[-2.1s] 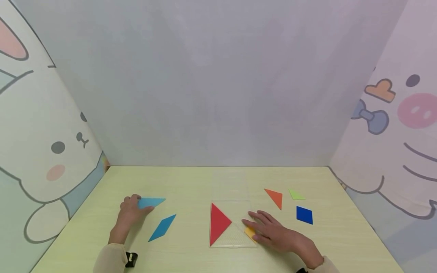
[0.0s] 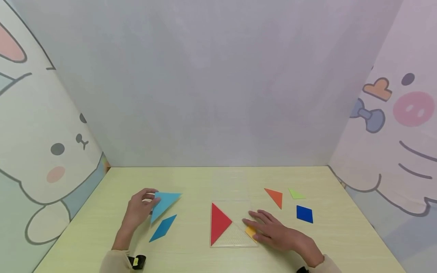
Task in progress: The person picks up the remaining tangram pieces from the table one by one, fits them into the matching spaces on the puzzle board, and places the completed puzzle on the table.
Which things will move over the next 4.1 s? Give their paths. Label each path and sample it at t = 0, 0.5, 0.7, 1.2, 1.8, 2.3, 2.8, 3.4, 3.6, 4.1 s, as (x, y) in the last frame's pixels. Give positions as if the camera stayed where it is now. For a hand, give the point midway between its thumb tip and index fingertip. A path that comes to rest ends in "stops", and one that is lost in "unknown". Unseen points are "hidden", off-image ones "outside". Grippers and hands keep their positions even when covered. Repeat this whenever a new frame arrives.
large light blue triangle: (163, 203) (174, 201) (177, 201) (190, 203) (207, 207) (216, 211) (225, 219) (232, 229) (234, 231) (234, 233)
left hand: (155, 199) (167, 196) (171, 196) (186, 198) (203, 201) (214, 205) (224, 212) (232, 221) (234, 224) (234, 226)

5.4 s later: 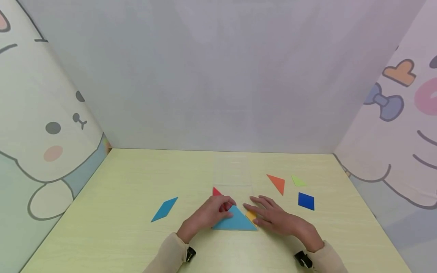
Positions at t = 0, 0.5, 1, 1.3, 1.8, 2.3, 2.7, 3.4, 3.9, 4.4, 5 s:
left hand: (235, 214) (235, 215) (234, 216) (234, 216) (233, 216) (224, 212) (211, 207) (187, 202) (175, 201) (167, 203) (164, 208)

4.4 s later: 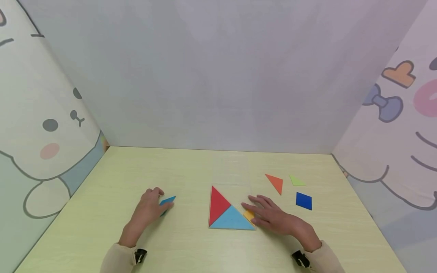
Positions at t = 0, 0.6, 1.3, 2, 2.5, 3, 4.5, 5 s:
blue parallelogram: (165, 204) (165, 204) (167, 204) (172, 199) (183, 196) (190, 193) (214, 186) (221, 186)
left hand: (165, 202) (162, 207) (164, 204) (170, 199) (180, 195) (189, 191) (214, 183) (222, 183)

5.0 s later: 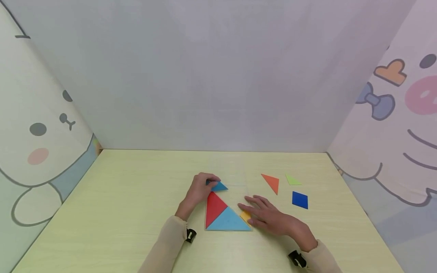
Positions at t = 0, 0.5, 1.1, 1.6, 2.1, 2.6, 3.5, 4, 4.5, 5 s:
blue parallelogram: (216, 187) (223, 189) stops
left hand: (218, 184) (225, 185) (226, 188) (225, 190) (226, 192) (226, 193) (223, 195) (220, 207) (222, 219) (223, 227)

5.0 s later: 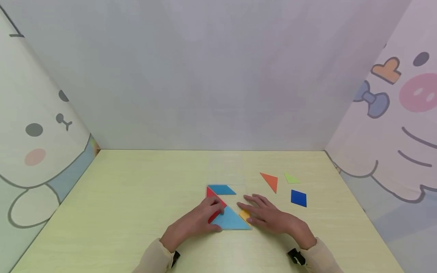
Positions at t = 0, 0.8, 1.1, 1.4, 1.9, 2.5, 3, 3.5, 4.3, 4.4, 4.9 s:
right hand: (244, 215) (244, 216) (245, 216) (248, 214) (257, 206) (270, 200) (281, 198) (290, 199) (296, 200) stops

